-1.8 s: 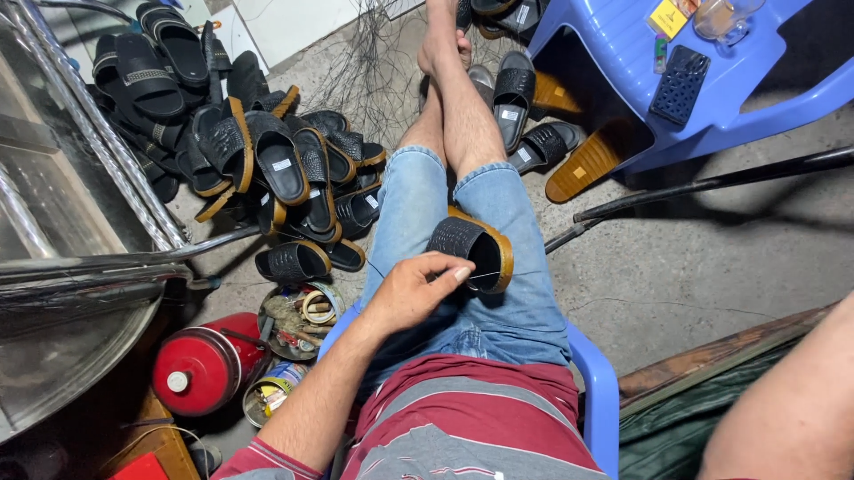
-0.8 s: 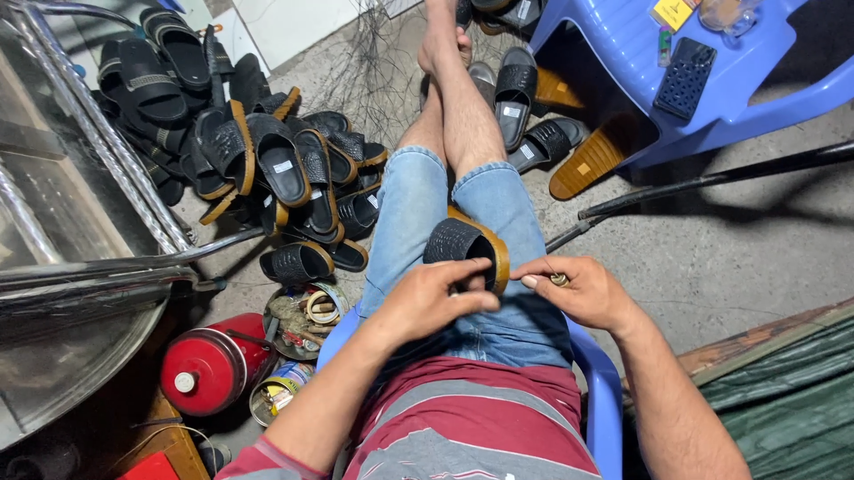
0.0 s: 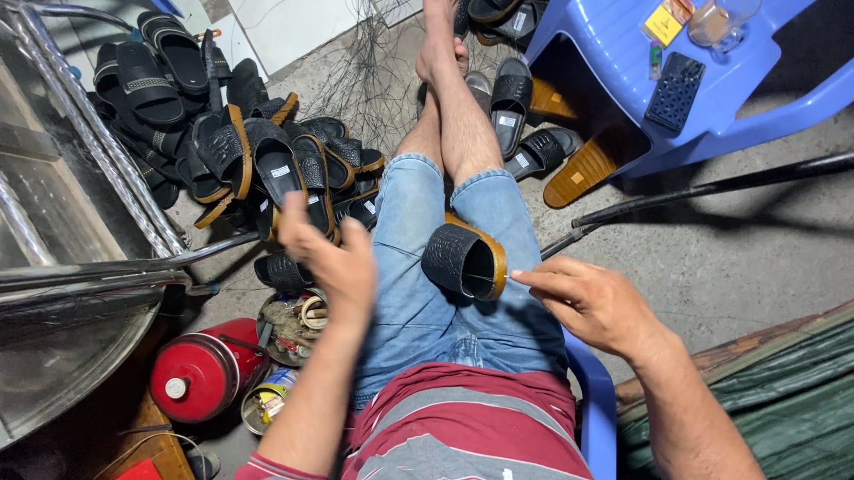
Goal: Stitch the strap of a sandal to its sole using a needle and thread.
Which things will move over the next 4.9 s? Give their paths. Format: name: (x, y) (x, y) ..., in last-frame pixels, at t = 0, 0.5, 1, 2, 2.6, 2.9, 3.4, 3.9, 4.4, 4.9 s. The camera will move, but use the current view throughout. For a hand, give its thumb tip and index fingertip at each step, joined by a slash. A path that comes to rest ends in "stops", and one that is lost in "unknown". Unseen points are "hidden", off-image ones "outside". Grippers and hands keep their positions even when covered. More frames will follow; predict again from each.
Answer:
black slide sandal with tan sole: (466, 259) (466, 253) (471, 253) (470, 253) (470, 254) (473, 255) (469, 254) (471, 255) (468, 236) (470, 235)
stitching needle with handle: (520, 280) (516, 278) (518, 277) (544, 283) (555, 267) (560, 260) (586, 275) (555, 280) (547, 278) (593, 259)
black sewing thread: (478, 277) (393, 268) (396, 269) (522, 279) (495, 277) (516, 269) (525, 278) (513, 282) (386, 268) (518, 262)
left hand: (353, 223)/(317, 201) (494, 287)/(496, 281) (505, 289)/(509, 282) (493, 279)/(516, 263) (473, 303)/(481, 250) (474, 270)/(483, 252) (468, 291)/(482, 285) (488, 298)/(495, 273) (491, 287)/(486, 243) (441, 257)/(460, 248)
right hand: (537, 293)/(518, 278) (537, 291)/(514, 280) (530, 286)/(519, 279) (559, 300)/(537, 268) (535, 275)/(520, 284) (538, 259)/(531, 260) (587, 269)/(581, 230) (526, 280)/(513, 272) (516, 276)/(506, 269) (572, 252)/(558, 235)

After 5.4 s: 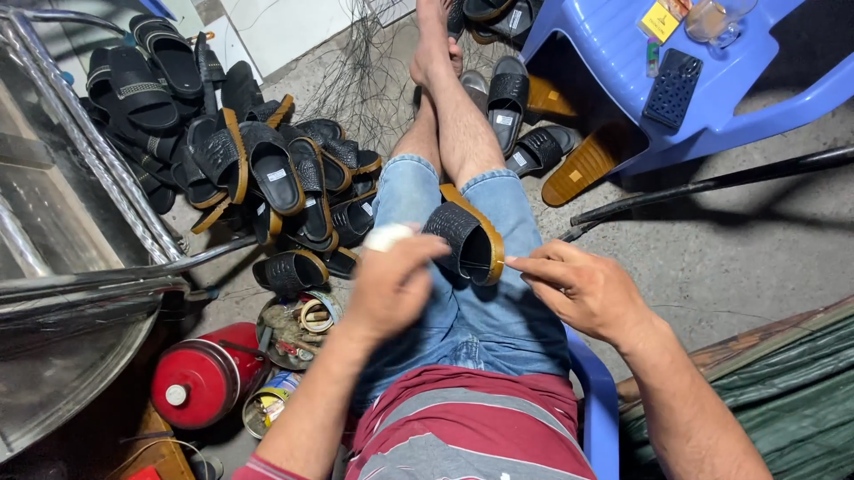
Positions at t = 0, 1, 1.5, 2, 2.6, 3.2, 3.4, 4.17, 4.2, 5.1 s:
stitching needle with handle: (523, 271) hidden hidden hidden (557, 280) hidden hidden (544, 284) (543, 284) (514, 287)
black sewing thread: (476, 269) (398, 260) (488, 291) (389, 267) (511, 280) (522, 272) (476, 282) (506, 289) (507, 288) (478, 283)
left hand: (419, 262)/(437, 246) (506, 272)/(507, 267) (483, 304)/(483, 304) (491, 284)/(512, 268) (479, 300)/(486, 258) (462, 267)/(467, 253) (454, 270)/(460, 267) (483, 293)/(490, 274) (485, 293)/(492, 273) (413, 266)/(425, 247)
right hand: (532, 277)/(515, 265) (526, 274)/(515, 267) (519, 302)/(508, 292) (535, 310)/(516, 290) (529, 288)/(531, 283) (578, 265)/(579, 255) (844, 237)/(834, 240) (517, 289)/(509, 282) (517, 288)/(509, 282) (529, 298)/(511, 282)

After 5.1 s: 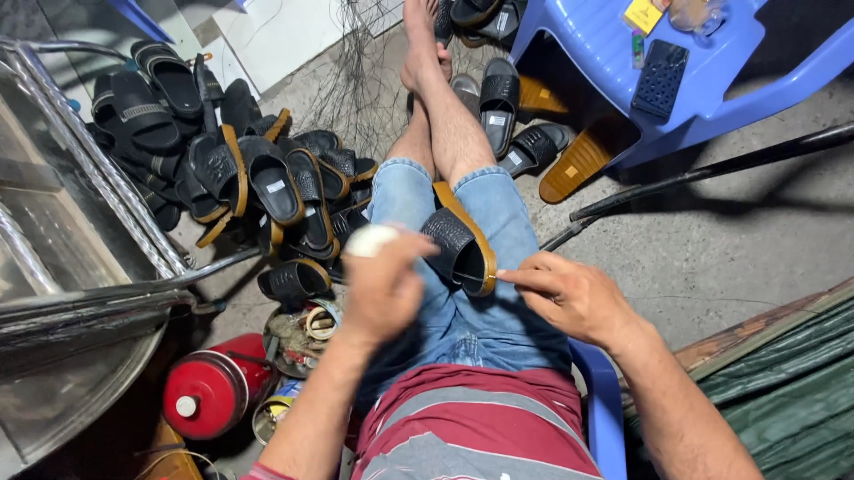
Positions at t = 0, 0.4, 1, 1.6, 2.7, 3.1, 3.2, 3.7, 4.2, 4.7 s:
stitching needle with handle: (507, 279) hidden hidden hidden hidden hidden hidden hidden (531, 285) (542, 277)
black sewing thread: (470, 276) (392, 255) (391, 279) (391, 266) (478, 258) (510, 255) (519, 252) (520, 258) (512, 270) (504, 282)
left hand: (406, 263)/(416, 243) (490, 287)/(489, 282) (486, 288)/(489, 283) (481, 278)/(495, 252) (471, 289)/(473, 239) (467, 268)/(476, 262) (454, 266)/(461, 261) (466, 284)/(474, 267) (453, 312)/(472, 324) (483, 290)/(481, 257)
right hand: (522, 289)/(504, 275) (524, 293)/(505, 280) (515, 284)/(504, 276) (515, 289)/(503, 278) (500, 277)/(480, 268) (529, 240)/(525, 236) (632, 215)/(631, 203) (584, 246)/(585, 212) (507, 289)/(498, 283) (507, 278)/(503, 274)

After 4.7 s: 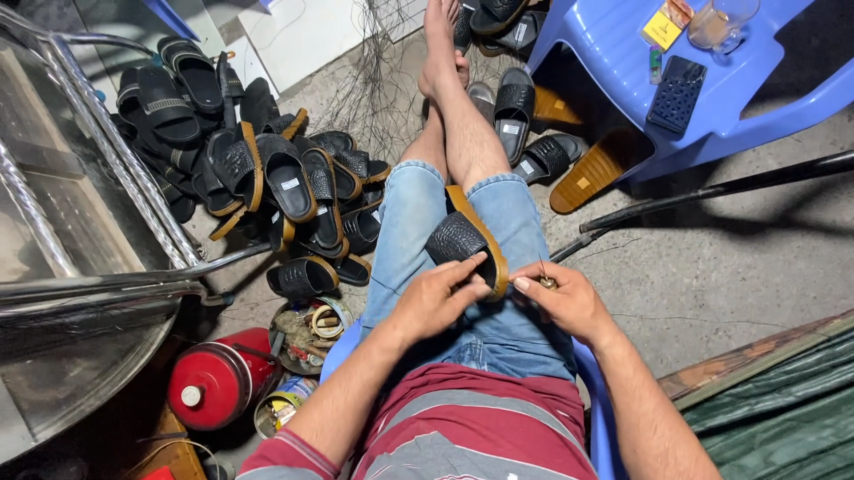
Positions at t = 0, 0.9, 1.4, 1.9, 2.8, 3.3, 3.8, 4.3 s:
black slide sandal with tan sole: (468, 243) (462, 231) (462, 231) (463, 231) (467, 230) (464, 228) stops
stitching needle with handle: (547, 280) (557, 282) hidden hidden hidden hidden (530, 291) (550, 293)
black sewing thread: (510, 283) (512, 285) (448, 282) (391, 279) (387, 275) (387, 281) (384, 280) (504, 288)
left hand: (488, 290)/(488, 257) (453, 275)/(460, 274) (454, 291)/(463, 274) (486, 294)/(486, 289) (466, 303)/(468, 301) (482, 293)/(492, 270) (477, 289)/(498, 266) (490, 287)/(493, 276)
right hand: (513, 279)/(509, 275) (540, 283)/(529, 268) (517, 304)/(499, 291) (524, 305)/(501, 290) (515, 304)/(498, 292) (511, 304)/(497, 289) (504, 293)/(501, 290) (517, 305)/(519, 290)

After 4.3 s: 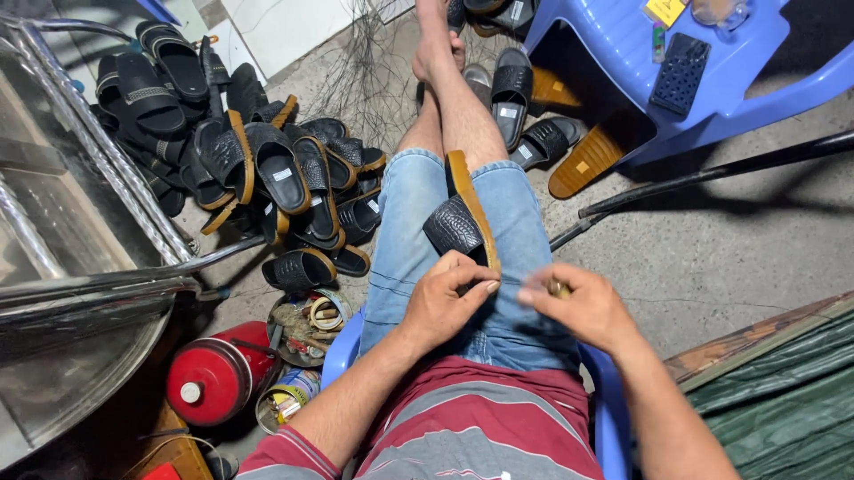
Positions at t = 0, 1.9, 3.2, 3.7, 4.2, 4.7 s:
stitching needle with handle: (556, 287) (793, 243) hidden hidden hidden hidden
black sewing thread: (510, 283) (518, 276) (405, 253) (424, 257) (402, 281) (394, 266)
left hand: (496, 282)/(499, 271) (449, 295)/(457, 287) (255, 213)/(220, 204) (406, 258)/(388, 242) (492, 288)/(489, 281) (498, 291)/(501, 287)
right hand: (523, 300)/(524, 284) outside/(846, 165) (530, 289)/(513, 274) (529, 289)/(506, 277) (530, 291)/(507, 279) (529, 293)/(508, 284)

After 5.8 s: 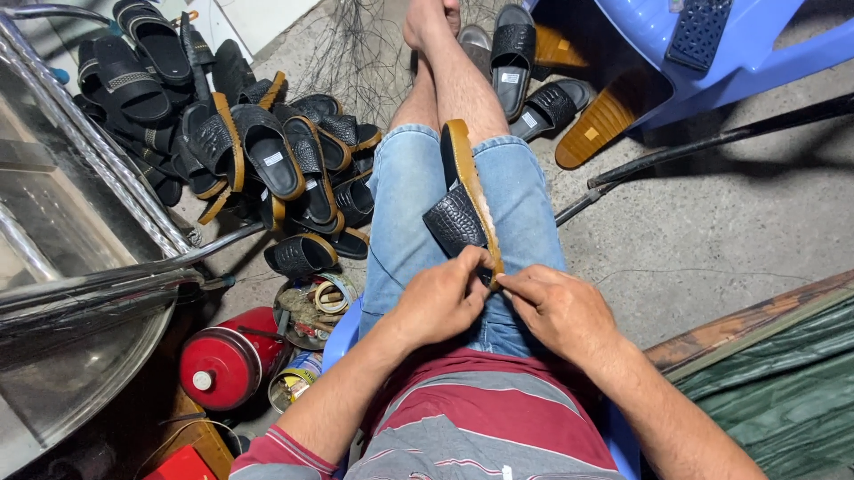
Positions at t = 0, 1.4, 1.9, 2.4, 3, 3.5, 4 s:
black sewing thread: (384, 273) (637, 248) (498, 275) (508, 278) (400, 215) stops
left hand: (483, 293)/(492, 264) (429, 294)/(448, 259) (449, 299)/(464, 299) (492, 305)/(496, 272) (467, 287)/(470, 269) (492, 286)/(493, 282) (460, 301)/(457, 298)

